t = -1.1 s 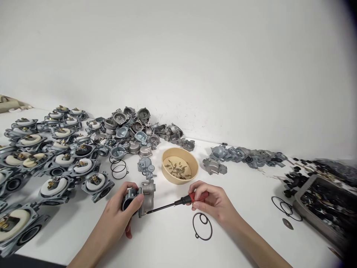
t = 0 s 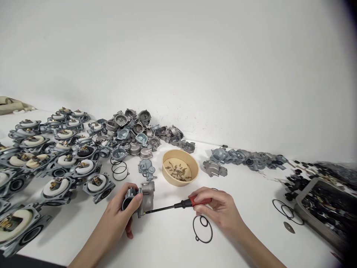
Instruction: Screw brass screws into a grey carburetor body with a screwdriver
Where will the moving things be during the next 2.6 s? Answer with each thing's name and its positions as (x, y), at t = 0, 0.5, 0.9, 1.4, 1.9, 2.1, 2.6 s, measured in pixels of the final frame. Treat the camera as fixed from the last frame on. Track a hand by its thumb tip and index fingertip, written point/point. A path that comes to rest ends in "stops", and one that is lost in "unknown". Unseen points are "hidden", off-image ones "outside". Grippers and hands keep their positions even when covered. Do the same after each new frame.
grey carburetor body: (139, 200) (141, 201) (144, 208) (146, 211) stops
red-handled screwdriver: (184, 204) (186, 201) (195, 189) (190, 193) (189, 193) (188, 194) (188, 196)
left hand: (142, 190)/(140, 192) (144, 194)/(141, 187) (147, 219)/(146, 189) (145, 224)/(147, 196) (146, 223)/(147, 195) stops
right hand: (193, 206)/(194, 204) (198, 198)/(196, 196) (209, 189)/(206, 185) (203, 193)/(199, 190) (201, 194)/(197, 190) (201, 188)/(195, 192) (199, 189)/(192, 196)

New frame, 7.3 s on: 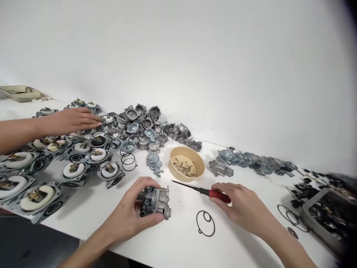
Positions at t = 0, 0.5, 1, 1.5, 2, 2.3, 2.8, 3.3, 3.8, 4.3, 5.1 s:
red-handled screwdriver: (202, 191) (200, 194) (203, 197) (199, 198) stops
left hand: (162, 212)/(161, 189) (162, 222)/(162, 195) (162, 207)/(162, 198) (161, 206)/(161, 198) (161, 205)/(161, 188) (160, 205)/(161, 185) (161, 206)/(160, 189) (164, 210)/(161, 192) (163, 210)/(161, 191) (163, 209)/(161, 192) (161, 208)/(162, 193)
right hand: (215, 194)/(217, 198) (213, 195)/(206, 190) (214, 195)/(210, 192) (208, 198)/(205, 194) (209, 197)/(206, 193) (207, 196)/(204, 195) (210, 195)/(205, 194) (208, 182)/(202, 198) (209, 187)/(201, 190) (210, 192)/(204, 191) (208, 193)/(203, 191)

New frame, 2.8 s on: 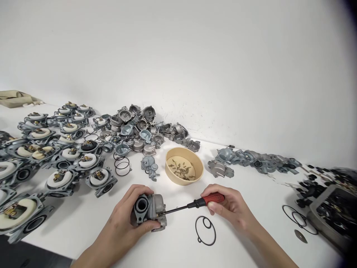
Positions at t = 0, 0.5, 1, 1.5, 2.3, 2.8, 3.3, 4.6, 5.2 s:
left hand: (155, 216)/(154, 196) (158, 220)/(154, 200) (157, 220)/(155, 199) (157, 219)/(154, 200) (155, 218)/(156, 201) (151, 218)/(155, 202) (147, 218)/(153, 204) (146, 216)/(156, 213) (146, 219)/(155, 223)
right hand: (208, 201)/(203, 200) (205, 186)/(200, 204) (207, 193)/(198, 196) (208, 199)/(201, 197) (205, 199)/(200, 196) (206, 202)/(200, 200) (208, 204)/(203, 199) (206, 204)/(201, 199) (204, 202)/(198, 202)

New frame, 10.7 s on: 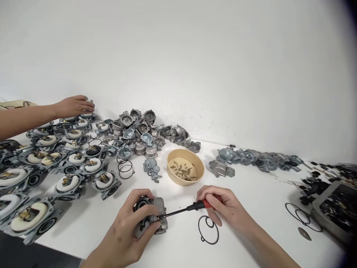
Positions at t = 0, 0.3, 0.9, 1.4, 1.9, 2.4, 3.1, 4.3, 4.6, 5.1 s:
right hand: (207, 196)/(200, 201) (209, 201)/(200, 201) (206, 196)/(202, 200) (208, 195)/(201, 199) (210, 204)/(202, 199) (207, 193)/(201, 200) (208, 207)/(203, 203) (203, 200)/(199, 196) (203, 199)/(200, 199) (205, 197)/(199, 197)

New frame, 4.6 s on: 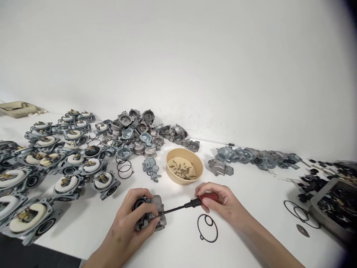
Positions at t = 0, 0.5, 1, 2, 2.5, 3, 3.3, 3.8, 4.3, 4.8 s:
right hand: (202, 197)/(198, 197) (204, 195)/(197, 196) (205, 195)/(198, 196) (203, 193)/(197, 196) (203, 194)/(196, 195) (203, 193)/(196, 194) (203, 195)/(197, 195) (206, 189)/(198, 196) (204, 198)/(195, 195) (203, 195)/(197, 196)

